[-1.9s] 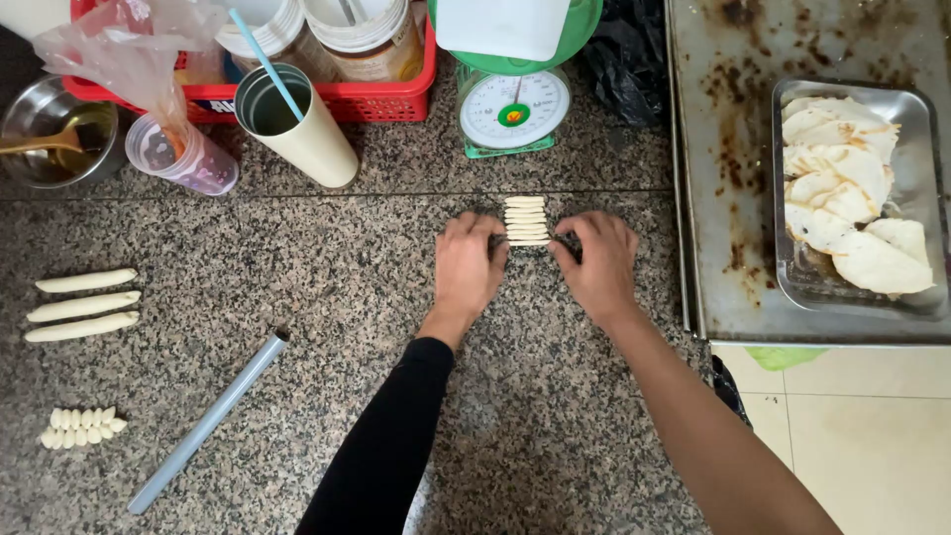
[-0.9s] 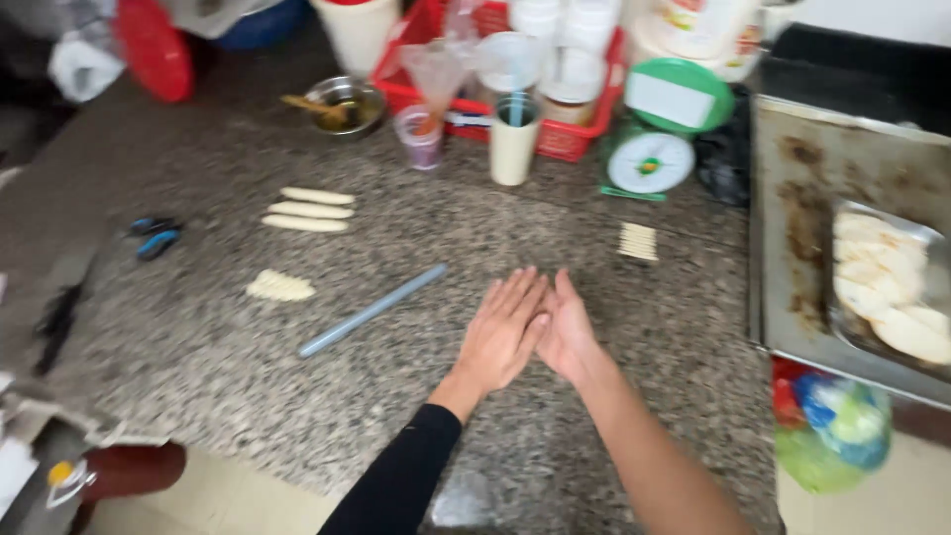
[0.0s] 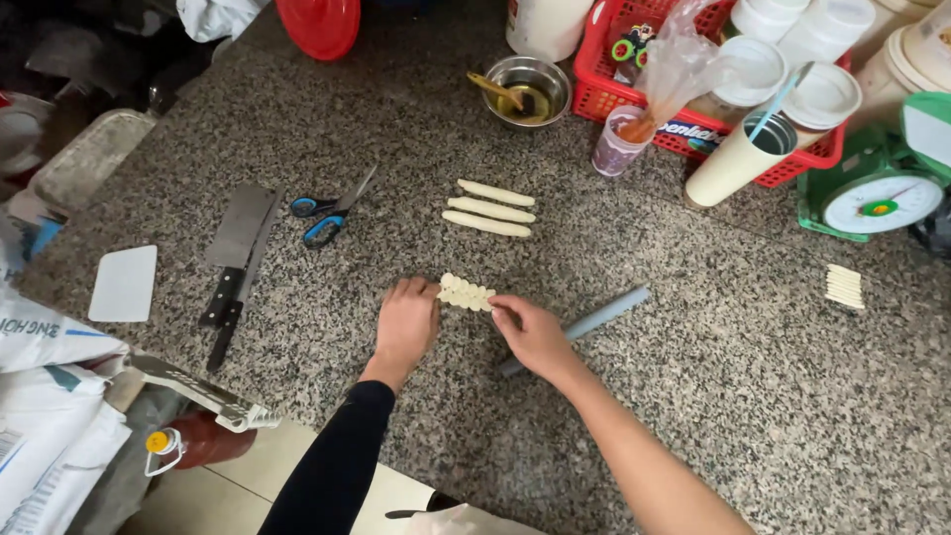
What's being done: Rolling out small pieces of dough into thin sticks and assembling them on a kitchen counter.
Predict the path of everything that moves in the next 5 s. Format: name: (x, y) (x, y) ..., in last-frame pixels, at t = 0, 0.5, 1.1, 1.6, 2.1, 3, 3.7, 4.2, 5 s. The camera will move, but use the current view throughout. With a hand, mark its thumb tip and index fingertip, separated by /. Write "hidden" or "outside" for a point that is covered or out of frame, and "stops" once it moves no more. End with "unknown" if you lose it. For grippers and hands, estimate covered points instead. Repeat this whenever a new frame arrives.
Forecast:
small dough piece: (444, 294) (432, 293) (420, 285) (470, 293) (548, 336) (607, 355) (627, 356) (633, 364) (627, 364)
left hand: (433, 306)/(436, 294) (421, 300)/(422, 276) (417, 295)/(420, 291) (469, 307)/(470, 280) (537, 340)/(541, 334) (593, 358)/(596, 355) (608, 387)/(618, 354) (621, 384)/(625, 348) (593, 358)/(585, 316)
right hand: (494, 313)/(490, 301) (457, 322)/(449, 298) (457, 330)/(448, 298) (478, 305)/(483, 278) (559, 332)/(553, 307) (636, 356)/(632, 336) (625, 392)/(628, 360) (633, 388)/(637, 361) (639, 390)/(646, 357)

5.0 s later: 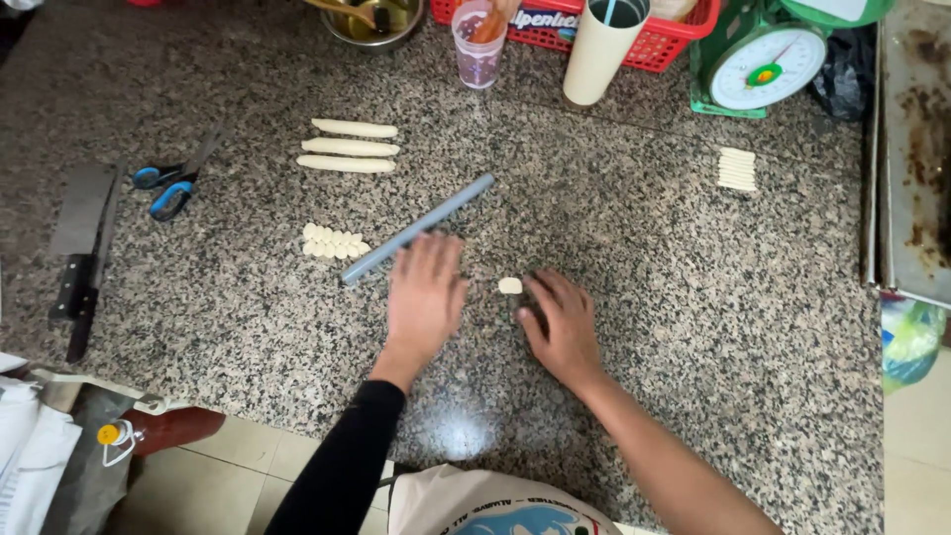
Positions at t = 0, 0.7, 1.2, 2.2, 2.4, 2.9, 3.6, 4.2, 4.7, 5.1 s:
gray pipe rolling pin: (418, 229) (515, 287) (509, 280) (513, 259) (511, 274) (507, 284) (509, 298) (450, 246) stops
left hand: (475, 285)/(463, 243) (470, 297)/(495, 274) (487, 282)/(475, 242) (483, 278)/(485, 249) (484, 289)/(482, 251) (487, 265)/(484, 228) (475, 315)/(484, 286) (504, 330)/(509, 289) (504, 291)/(504, 258) (506, 303)/(503, 265)
right hand: (522, 309)/(529, 276) (531, 299)/(524, 270) (519, 275)/(530, 241) (533, 275)/(533, 248) (531, 288)/(535, 268) (532, 262)/(540, 232) (544, 293)/(553, 256) (523, 331)/(517, 294) (520, 292)/(518, 263) (514, 302)/(514, 270)

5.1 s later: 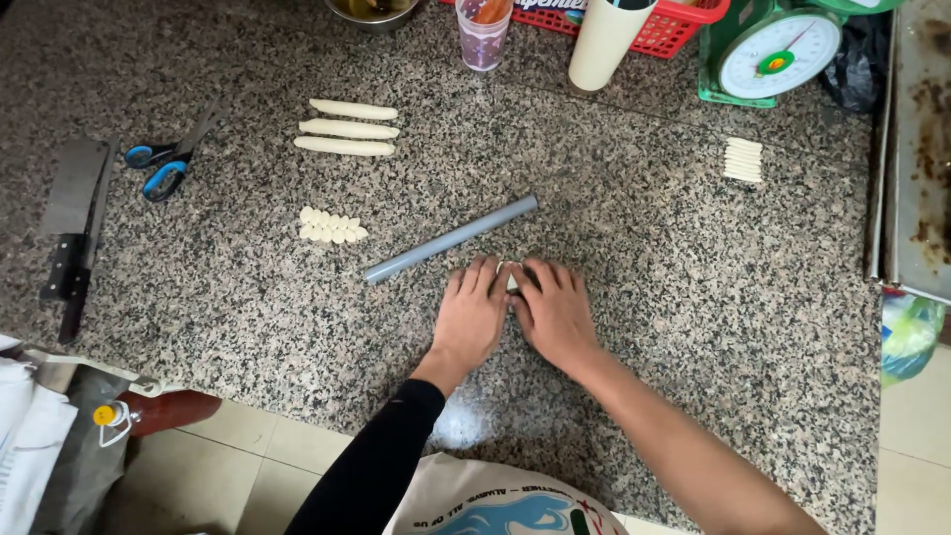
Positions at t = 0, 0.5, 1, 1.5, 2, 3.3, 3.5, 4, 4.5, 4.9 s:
small dough piece: (511, 278) (512, 278) (511, 273) (512, 278) (510, 282) (512, 297) (513, 297) (524, 316) (525, 300) (527, 296)
left hand: (507, 300)/(505, 262) (505, 306)/(500, 268) (505, 312)/(500, 274) (506, 317)/(501, 280) (505, 322)/(500, 284) (506, 325)/(503, 301) (501, 303)/(503, 286) (510, 327)/(513, 304) (522, 322)/(515, 279) (514, 312)/(509, 270)
right hand: (515, 299)/(516, 267) (517, 304)/(517, 274) (517, 313)/(520, 282) (517, 316)/(520, 286) (514, 322)/(517, 289) (519, 319)/(522, 303) (520, 300)/(523, 286) (534, 335)/(538, 305) (533, 320)/(535, 283) (534, 319)/(545, 280)

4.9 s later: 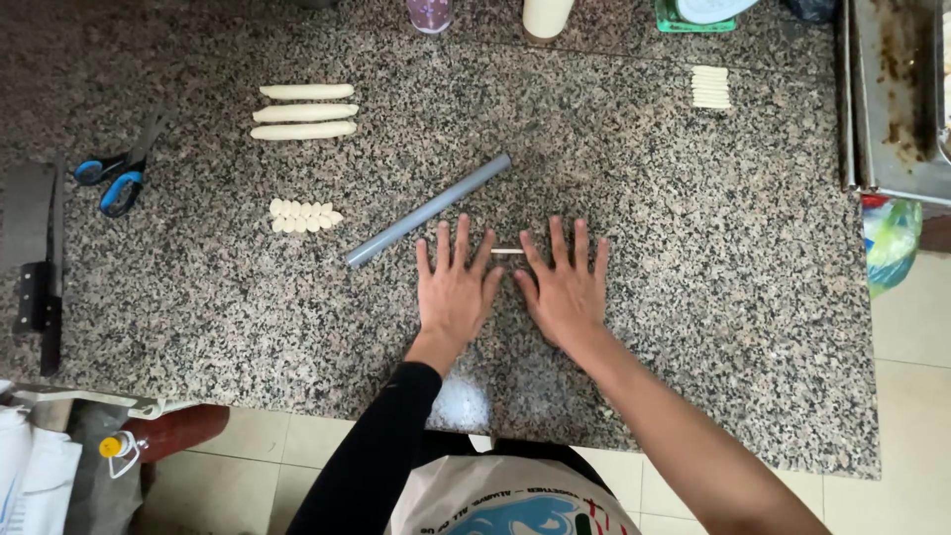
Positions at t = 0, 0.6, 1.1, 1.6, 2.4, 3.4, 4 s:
left hand: (497, 270)/(487, 229) (505, 272)/(493, 231) (488, 271)/(482, 232) (511, 279)/(500, 237) (493, 309)/(490, 267) (502, 287)/(496, 243) (495, 270)/(497, 260)
right hand: (518, 274)/(524, 234) (511, 270)/(513, 236) (514, 272)/(524, 232) (511, 279)/(516, 241) (522, 306)/(524, 264) (529, 295)/(539, 254) (534, 275)/(535, 263)

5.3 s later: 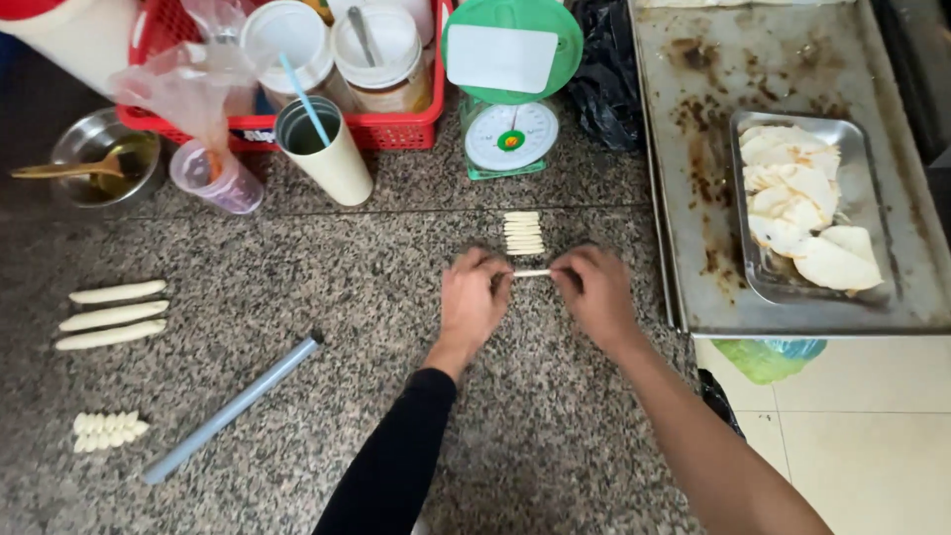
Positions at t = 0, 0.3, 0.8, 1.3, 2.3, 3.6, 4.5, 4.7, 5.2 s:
small dough piece: (530, 273) (529, 246) stops
small dough piece: (80, 424) (80, 424) (80, 424) (80, 424) (80, 424) (70, 418) (270, 424) (284, 423) (330, 397)
left hand: (508, 281)/(509, 272) (504, 254)/(506, 248) (506, 251)/(508, 244) (465, 272)/(470, 262) (81, 439)/(87, 410) (60, 431)/(65, 417) (243, 447)/(242, 414) (254, 451)/(249, 414) (312, 403)/(312, 377)
right hand: (554, 276)/(558, 268) (551, 251)/(554, 244) (550, 248)/(553, 242) (561, 273)/(564, 263) (166, 396)/(178, 381) (102, 440)/(92, 405) (281, 416)/(272, 399) (307, 408)/(300, 395) (339, 405)/(338, 383)

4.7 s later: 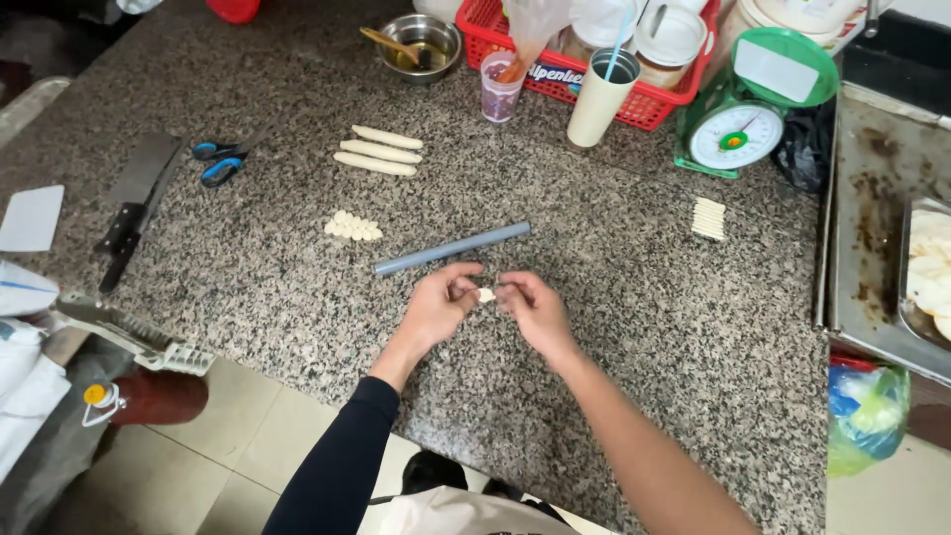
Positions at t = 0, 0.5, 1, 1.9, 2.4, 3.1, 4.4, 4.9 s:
gray pipe rolling pin: (452, 248) (452, 248) (452, 248) (463, 254) (504, 290) (503, 276) (501, 297) (458, 261)
small dough piece: (486, 294) (508, 296) stops
left hand: (477, 297)/(480, 271) (501, 293)/(505, 275) (499, 294)/(501, 285) (465, 276)/(465, 247) (479, 295)/(497, 268) (493, 254)/(496, 223) (484, 283)/(487, 253) (430, 279)/(443, 255)
right hand: (509, 289)/(502, 280) (537, 294)/(535, 280) (510, 314)/(514, 285) (522, 311)/(534, 281) (526, 306)/(539, 274) (527, 253)/(544, 223) (528, 289)/(538, 265) (517, 314)/(520, 289)

